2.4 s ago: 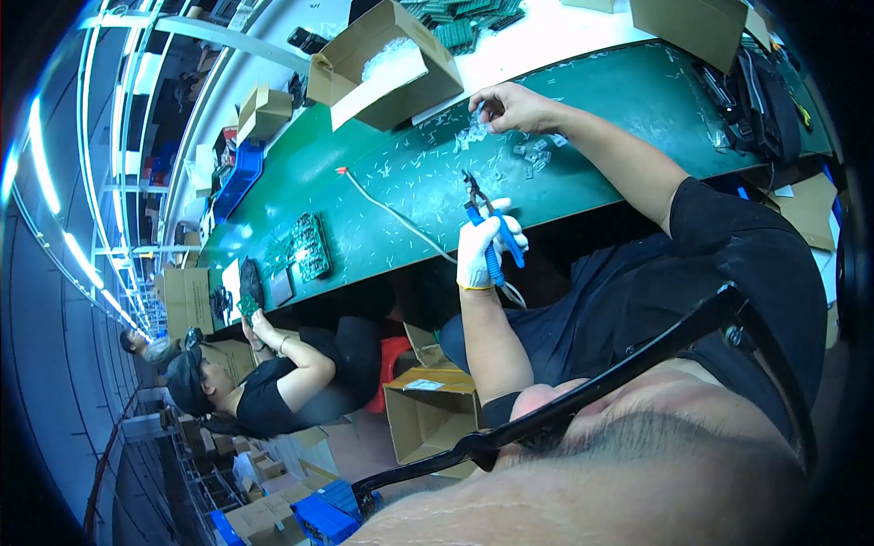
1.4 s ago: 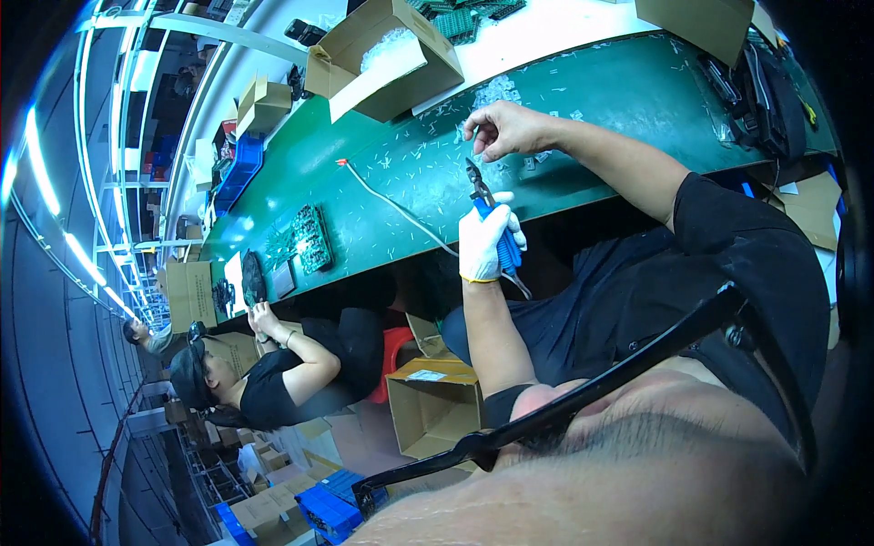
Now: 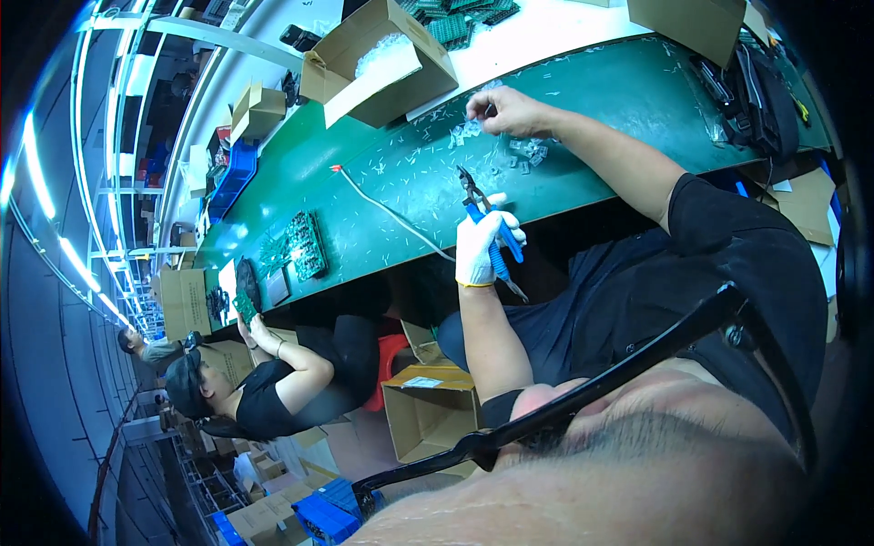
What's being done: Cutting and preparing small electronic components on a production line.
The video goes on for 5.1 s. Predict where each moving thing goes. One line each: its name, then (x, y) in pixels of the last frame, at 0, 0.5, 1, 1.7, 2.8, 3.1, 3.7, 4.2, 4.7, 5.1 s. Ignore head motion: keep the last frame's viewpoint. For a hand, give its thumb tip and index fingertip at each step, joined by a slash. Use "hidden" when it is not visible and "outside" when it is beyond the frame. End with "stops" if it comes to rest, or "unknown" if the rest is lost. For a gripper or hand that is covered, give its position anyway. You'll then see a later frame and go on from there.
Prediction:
small clear plastic piece: (474, 120) (472, 159) (475, 161) (474, 159) hidden hidden hidden hidden hidden hidden
small clear plastic piece: hidden hidden hidden hidden hidden (497, 104) (468, 156) (470, 161) (473, 138) hidden
right hand: (486, 129)/(474, 122) (479, 160)/(467, 145) (482, 160)/(469, 146) (479, 158)/(467, 143) (510, 110)/(494, 107) (515, 104)/(502, 103) (479, 161)/(457, 140) (480, 164)/(460, 141) (491, 158)/(466, 138) (502, 125)/(487, 117)

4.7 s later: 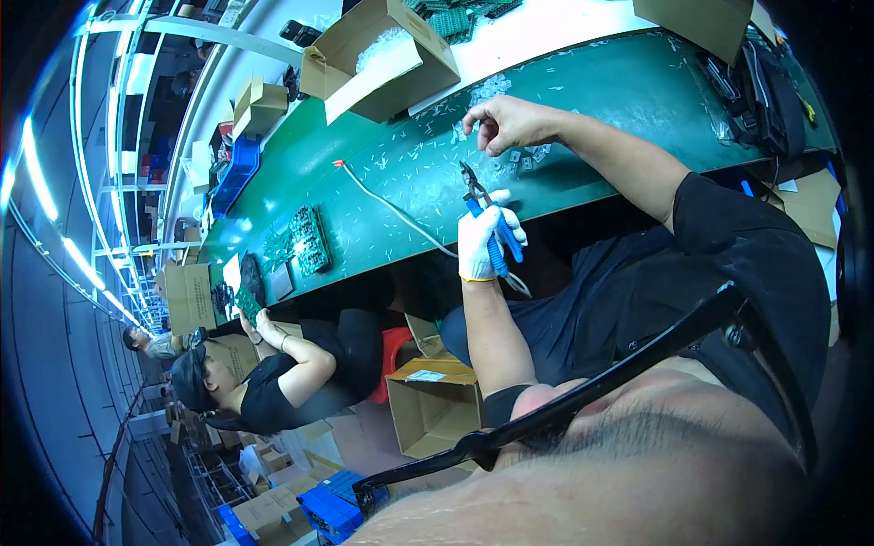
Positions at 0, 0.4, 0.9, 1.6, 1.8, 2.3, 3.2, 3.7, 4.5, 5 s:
small clear plastic piece: hidden hidden (487, 109) (468, 151) (467, 158) (472, 162) hidden hidden hidden hidden
small clear plastic piece: hidden hidden hidden hidden hidden hidden hidden (485, 94) (470, 159) (473, 138)
right hand: (492, 154)/(468, 134) (504, 120)/(489, 112) (500, 116)/(495, 113) (469, 150)/(465, 149) (470, 156)/(467, 156) (476, 162)/(476, 160) (508, 99)/(497, 91) (501, 110)/(484, 93) (476, 163)/(463, 145) (487, 155)/(469, 140)

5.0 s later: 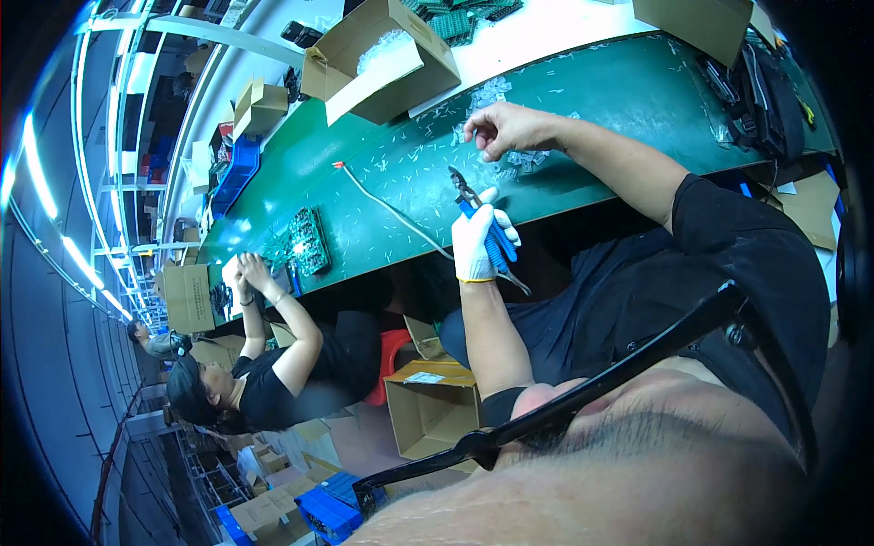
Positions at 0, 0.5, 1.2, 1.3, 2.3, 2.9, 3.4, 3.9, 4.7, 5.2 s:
blue-handled cutting pliers: (468, 198) (465, 200) (470, 199) (470, 199) (482, 197) (488, 200) (488, 196) (482, 201) (465, 202) (468, 199)
small clear plastic piece: hidden hidden (492, 104) (492, 104) (470, 161) (470, 163) (474, 159) (472, 165) hidden hidden
left hand: (487, 208)/(492, 192) (474, 211)/(487, 193) (483, 211)/(493, 192) (483, 211)/(493, 193) (492, 215)/(509, 200) (503, 213)/(514, 205) (500, 214)/(512, 199) (498, 214)/(510, 209) (483, 211)/(487, 192) (487, 211)/(490, 192)
right hand: (486, 159)/(469, 144) (513, 104)/(496, 98) (504, 108)/(498, 106) (506, 109)/(498, 107) (482, 167)/(462, 147) (471, 163)/(459, 153) (472, 152)/(465, 154) (467, 158)/(462, 153) (497, 140)/(484, 132) (507, 105)/(502, 101)

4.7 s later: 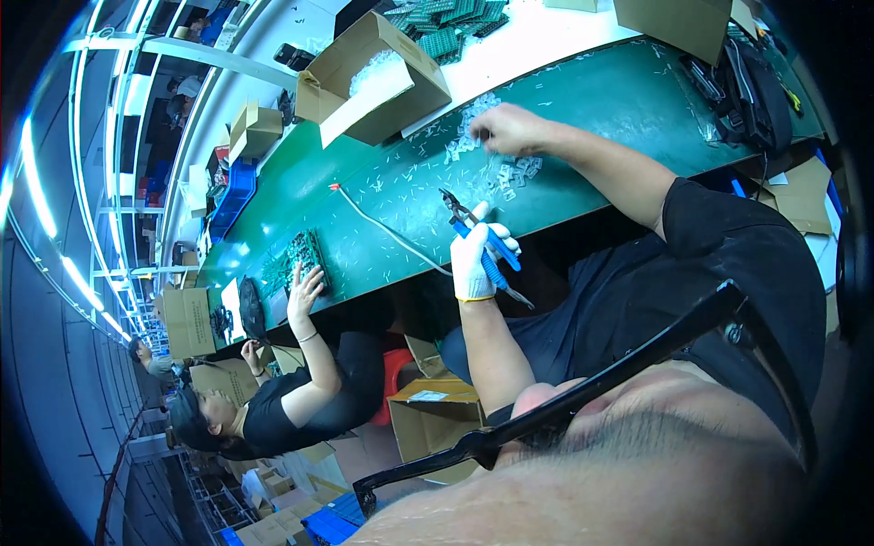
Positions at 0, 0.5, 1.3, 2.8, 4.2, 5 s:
blue-handled cutting pliers: (462, 217) (465, 214) (471, 213) (476, 217) (457, 195) (411, 220)
small clear plastic piece: hidden hidden (480, 115) (462, 181) hidden hidden
left hand: (479, 225)/(482, 206) (483, 225)/(486, 207) (488, 225)/(491, 205) (500, 230)/(497, 210) (495, 235)/(484, 191) (432, 240)/(437, 196)
right hand: (491, 154)/(478, 147) (499, 118)/(494, 115) (490, 116)/(481, 108) (467, 187)/(467, 179) (419, 189)/(445, 185) (503, 86)/(500, 76)

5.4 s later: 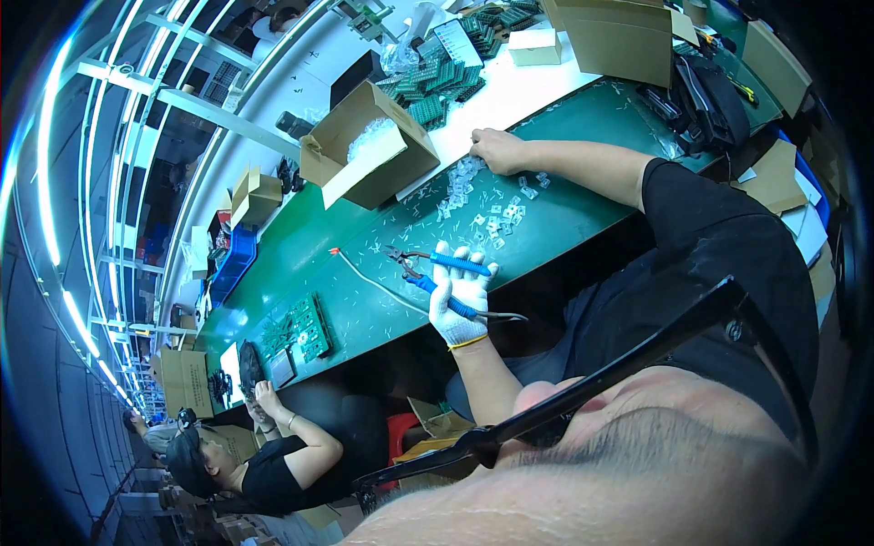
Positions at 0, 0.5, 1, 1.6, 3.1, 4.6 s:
blue-handled cutting pliers: (415, 265) (423, 260) (424, 256) (444, 238) (461, 242) (445, 252)
small clear plastic piece: hidden hidden hidden (463, 178) (442, 211) hidden
left hand: (441, 285)/(442, 244) (452, 281)/(452, 242) (453, 279)/(454, 242) (471, 264)/(473, 235) (487, 271)/(488, 246) (476, 265)/(472, 248)
right hand: (489, 157)/(477, 152) (478, 176)/(466, 171) (467, 165)/(461, 164) (469, 182)/(462, 179) (454, 216)/(440, 203) (484, 217)/(478, 217)

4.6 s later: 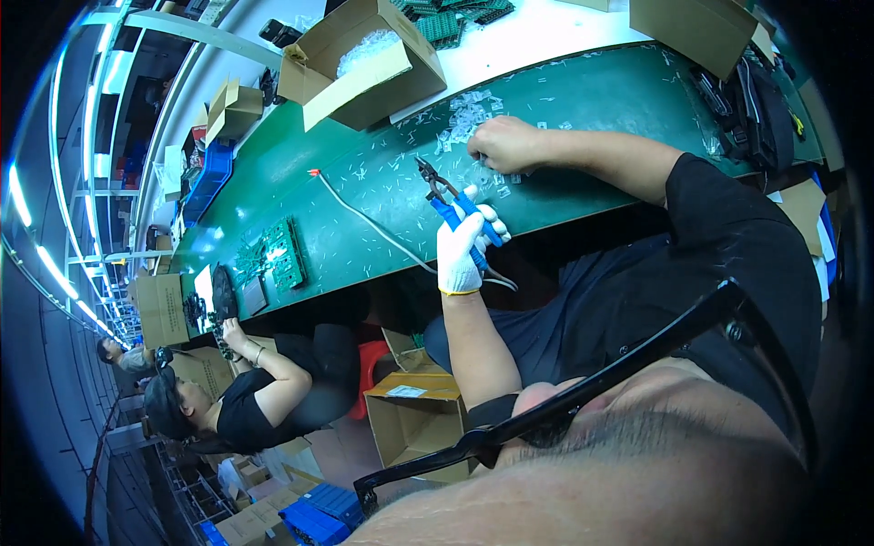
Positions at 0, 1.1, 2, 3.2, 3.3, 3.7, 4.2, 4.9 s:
blue-handled cutting pliers: (441, 191) (440, 191) (448, 187) (463, 185) (463, 185) (469, 188) (438, 191) (440, 191)
small clear plastic piece: hidden (483, 134) (457, 125) (447, 144) (447, 144) (456, 151) hidden hidden
left hand: (475, 213)/(472, 189) (473, 215)/(471, 189) (480, 218)/(480, 190) (492, 224)/(495, 193) (493, 225)/(495, 193) (501, 223)/(498, 198) (470, 213)/(471, 190) (471, 216)/(474, 191)
right hand: (490, 155)/(483, 154) (496, 137)/(477, 133) (457, 110)/(443, 121) (457, 150)/(453, 146) (456, 149)/(452, 144) (461, 152)/(459, 149) (480, 158)/(477, 152) (495, 133)/(486, 127)

